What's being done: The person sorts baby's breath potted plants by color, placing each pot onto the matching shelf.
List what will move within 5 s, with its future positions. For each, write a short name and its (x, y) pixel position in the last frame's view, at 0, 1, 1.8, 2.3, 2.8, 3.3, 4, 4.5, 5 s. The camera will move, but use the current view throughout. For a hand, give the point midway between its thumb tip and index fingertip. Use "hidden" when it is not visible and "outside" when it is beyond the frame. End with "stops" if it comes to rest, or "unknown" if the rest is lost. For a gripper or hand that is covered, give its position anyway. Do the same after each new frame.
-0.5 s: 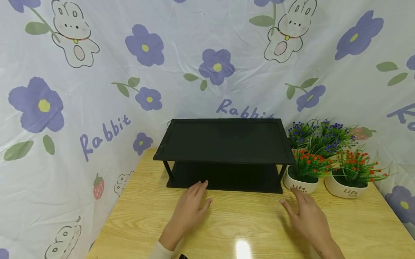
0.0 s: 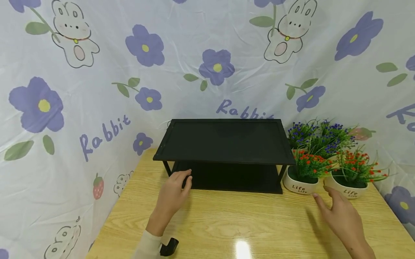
white pot with orange flowers: (350, 177) (350, 177) (350, 177) (349, 178) (348, 179) (349, 181) (353, 182) (366, 174) (376, 163)
left hand: (187, 174) (157, 163) (162, 157) stops
right hand: (311, 189) (377, 193) (350, 177) (347, 175) (339, 176) (336, 177) (345, 175) (361, 170) (376, 166)

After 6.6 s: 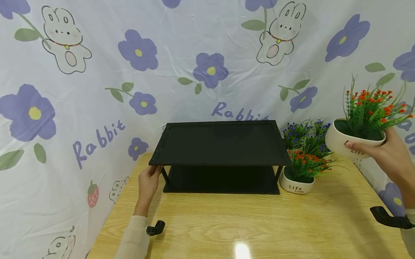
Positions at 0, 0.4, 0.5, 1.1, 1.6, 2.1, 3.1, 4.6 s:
white pot with orange flowers: (361, 127) (342, 123) (335, 122) (303, 117) (275, 112) (243, 110) (193, 116) (185, 124)
right hand: (352, 125) (333, 122) (327, 122) (296, 120) (271, 115) (238, 113) (194, 118) (184, 128)

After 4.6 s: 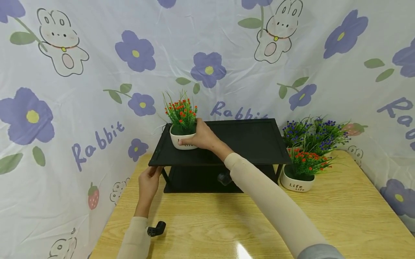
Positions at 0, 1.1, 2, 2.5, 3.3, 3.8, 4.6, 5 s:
white pot with orange flowers: (300, 173) (300, 173) (300, 173) (300, 173) (300, 173) (297, 173) (301, 177) (309, 170)
right hand: (183, 128) (229, 114) (295, 126) (330, 147) (308, 173) (296, 179) (294, 181) (301, 171)

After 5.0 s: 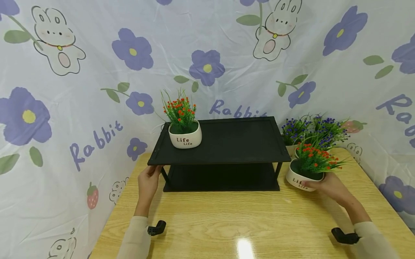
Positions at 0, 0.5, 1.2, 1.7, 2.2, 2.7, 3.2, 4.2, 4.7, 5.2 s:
white pot with orange flowers: (308, 168) (317, 160) (321, 145) (318, 131) (297, 120) (274, 114) (252, 115) (235, 123) stops
right hand: (300, 169) (307, 161) (318, 149) (314, 134) (295, 125) (271, 119) (248, 121) (231, 124) stops

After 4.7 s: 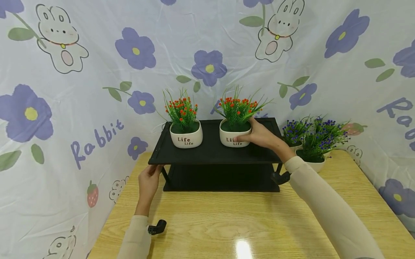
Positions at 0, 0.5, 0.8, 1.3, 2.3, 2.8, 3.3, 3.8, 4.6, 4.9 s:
white pot with purple flowers: (313, 151) (313, 151) (313, 151) (313, 151) (313, 151) (313, 151) (313, 151) (310, 156) (307, 159) (307, 158)
right hand: (232, 126) (233, 126) (237, 126) (258, 127) (321, 145) (323, 154) (314, 157) (310, 159) (301, 159) (302, 161)

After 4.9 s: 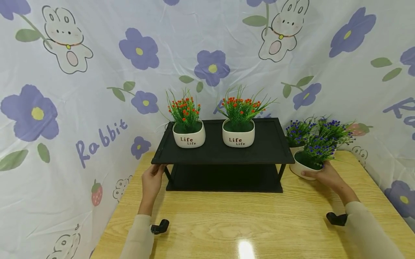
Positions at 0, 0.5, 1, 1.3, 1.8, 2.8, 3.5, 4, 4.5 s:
white pot with purple flowers: (311, 159) (312, 159) (315, 160) (317, 161) (316, 169) (292, 189) (265, 194) (241, 196) (225, 194)
right hand: (306, 162) (307, 163) (310, 163) (313, 165) (313, 173) (284, 190) (255, 195) (233, 196) (216, 196)

